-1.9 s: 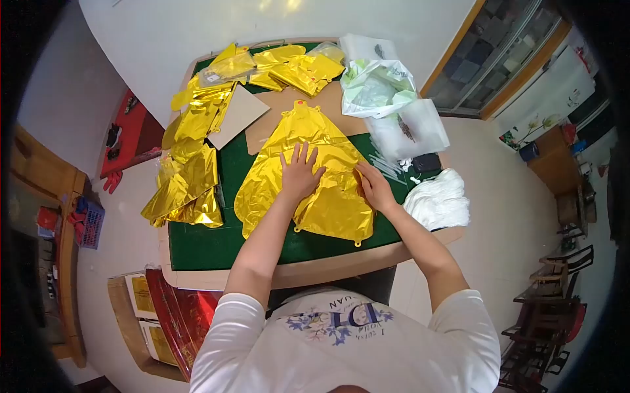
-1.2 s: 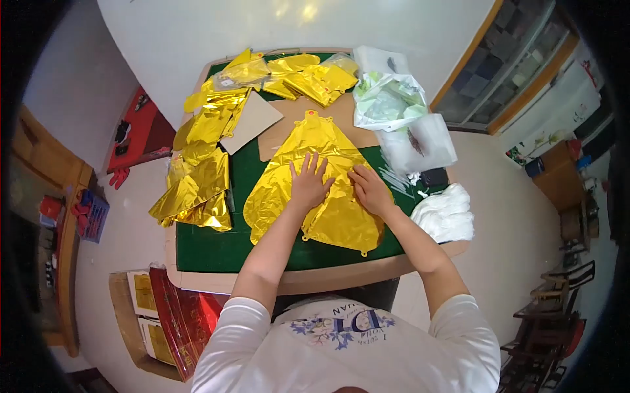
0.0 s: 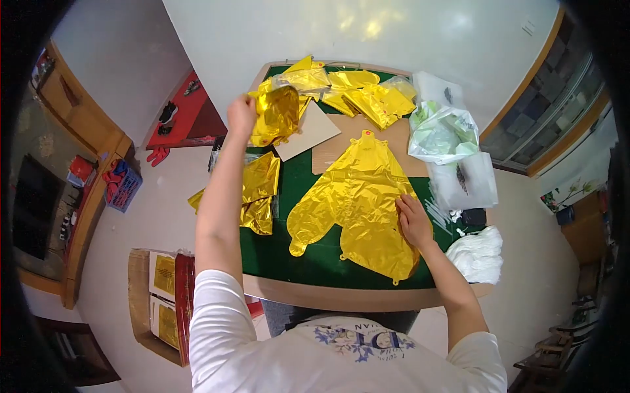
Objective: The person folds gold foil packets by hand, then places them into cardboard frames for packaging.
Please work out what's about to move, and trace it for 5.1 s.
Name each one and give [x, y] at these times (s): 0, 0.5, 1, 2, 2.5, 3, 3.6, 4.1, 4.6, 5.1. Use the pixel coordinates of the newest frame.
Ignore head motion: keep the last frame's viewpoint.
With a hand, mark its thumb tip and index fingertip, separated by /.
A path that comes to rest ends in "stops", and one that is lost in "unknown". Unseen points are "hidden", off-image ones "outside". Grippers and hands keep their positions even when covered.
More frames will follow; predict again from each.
gold foil balloon: [275, 115] [247, 120] [397, 251] [369, 281] [363, 283] [380, 287] [417, 290] [427, 315] [418, 317] [412, 323]
gold foil balloon: [273, 112] [251, 112] [395, 248] [364, 277] [357, 278] [359, 263] [225, 150] [285, 102] [290, 90] [293, 111]
left hand: [251, 98]/[250, 100] [213, 39]/[220, 34] [313, 201]/[325, 208] [348, 256]/[345, 257] [355, 255]/[336, 263] [346, 255]/[344, 251] [140, 143]/[153, 147] [255, 58]/[248, 62] [283, 83]/[277, 85] [288, 128]/[278, 106]
right hand: [403, 214]/[399, 201] [405, 197]/[406, 178] [421, 230]/[421, 202] [397, 262]/[392, 258] [390, 267]/[386, 262] [404, 262]/[401, 252] [490, 258]/[485, 250] [483, 279]/[476, 261] [467, 280]/[460, 261] [455, 285]/[450, 261]

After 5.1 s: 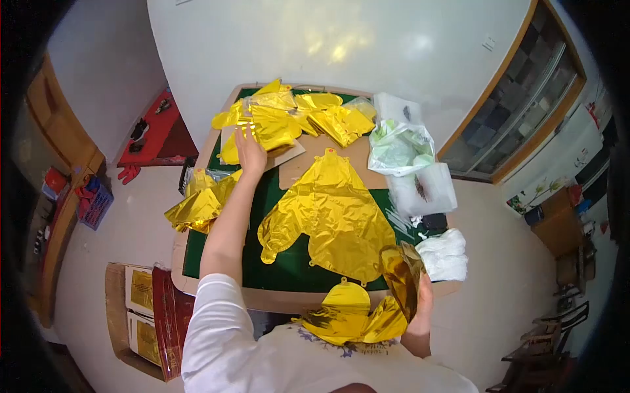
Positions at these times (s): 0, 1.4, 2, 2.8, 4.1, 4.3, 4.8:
gold foil balloon: [382, 312] [394, 293] [394, 257] [320, 223] [330, 217] stops
left hand: [258, 146]/[250, 126] [266, 160]/[260, 152] [311, 181]/[312, 175] [292, 169]/[297, 165] [312, 228]/[310, 216] stops
right hand: [417, 273]/[410, 253] [437, 268]/[438, 244] [428, 243]/[430, 223] [354, 283]/[354, 277] [373, 252]/[373, 250] [373, 252]/[374, 247] [363, 218]/[362, 206]

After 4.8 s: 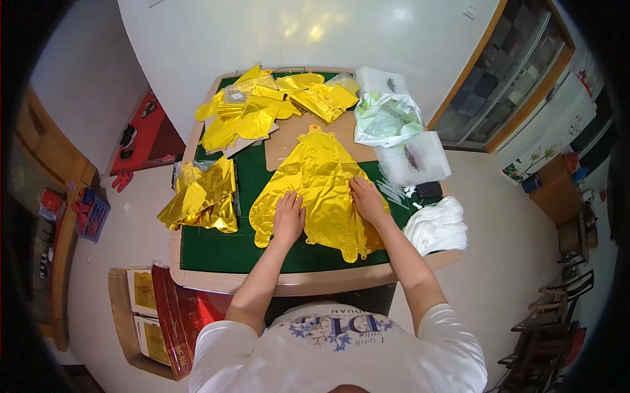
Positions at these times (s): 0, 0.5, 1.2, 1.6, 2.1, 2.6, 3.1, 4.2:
left hand: [303, 208]/[301, 197] [302, 208]/[300, 196] [331, 198]/[326, 181] [331, 199]/[326, 182] unknown
right hand: [354, 192]/[352, 180] [353, 191]/[351, 180] [353, 190]/[351, 179] [353, 190]/[351, 179] [361, 185]/[366, 176] [366, 177]/[370, 177] [358, 189]/[355, 182] [350, 186]/[345, 173]

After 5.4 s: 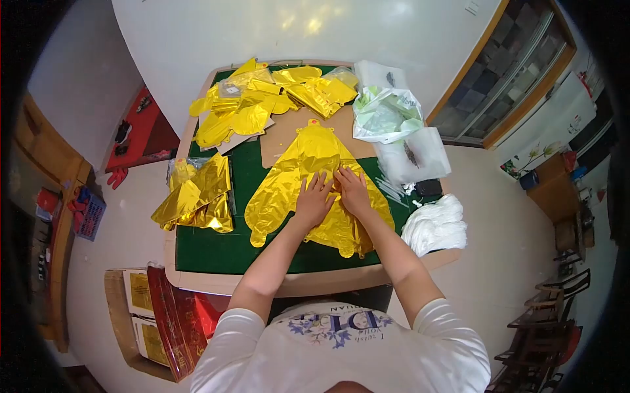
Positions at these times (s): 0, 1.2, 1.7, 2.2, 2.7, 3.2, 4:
right hand: [342, 184]/[336, 172] [358, 222]/[351, 209] [371, 217]/[375, 207] [361, 219]/[355, 207] [356, 221]/[347, 208] [349, 220]/[344, 206] [350, 239]/[346, 226]

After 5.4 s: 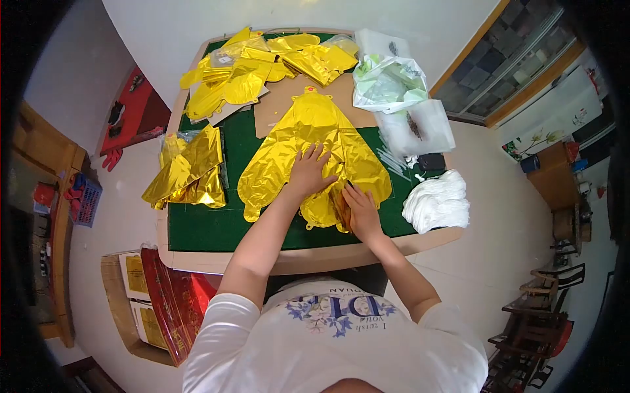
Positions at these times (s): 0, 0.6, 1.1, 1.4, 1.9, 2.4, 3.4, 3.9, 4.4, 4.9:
right hand: [351, 207]/[344, 190] [352, 203]/[343, 188] [352, 190]/[343, 176] [362, 227]/[348, 212] [387, 187]/[395, 184] [385, 182]/[396, 181] [364, 160]/[361, 158] [345, 148]/[343, 134] [352, 145]/[353, 133] [337, 144]/[337, 131]

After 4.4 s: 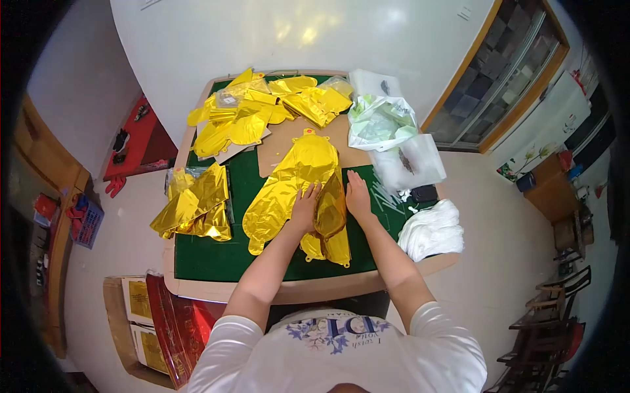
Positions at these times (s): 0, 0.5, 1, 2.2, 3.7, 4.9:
left hand: [323, 226]/[323, 191] [325, 224]/[318, 190] [322, 225]/[322, 190] [326, 223]/[323, 190] [329, 217]/[327, 199] [341, 240]/[343, 221]
right hand: [348, 183]/[349, 171] [334, 183]/[334, 170] [335, 169]/[339, 156] [328, 174]/[331, 160] [326, 174]/[330, 159] [330, 166]/[331, 155]

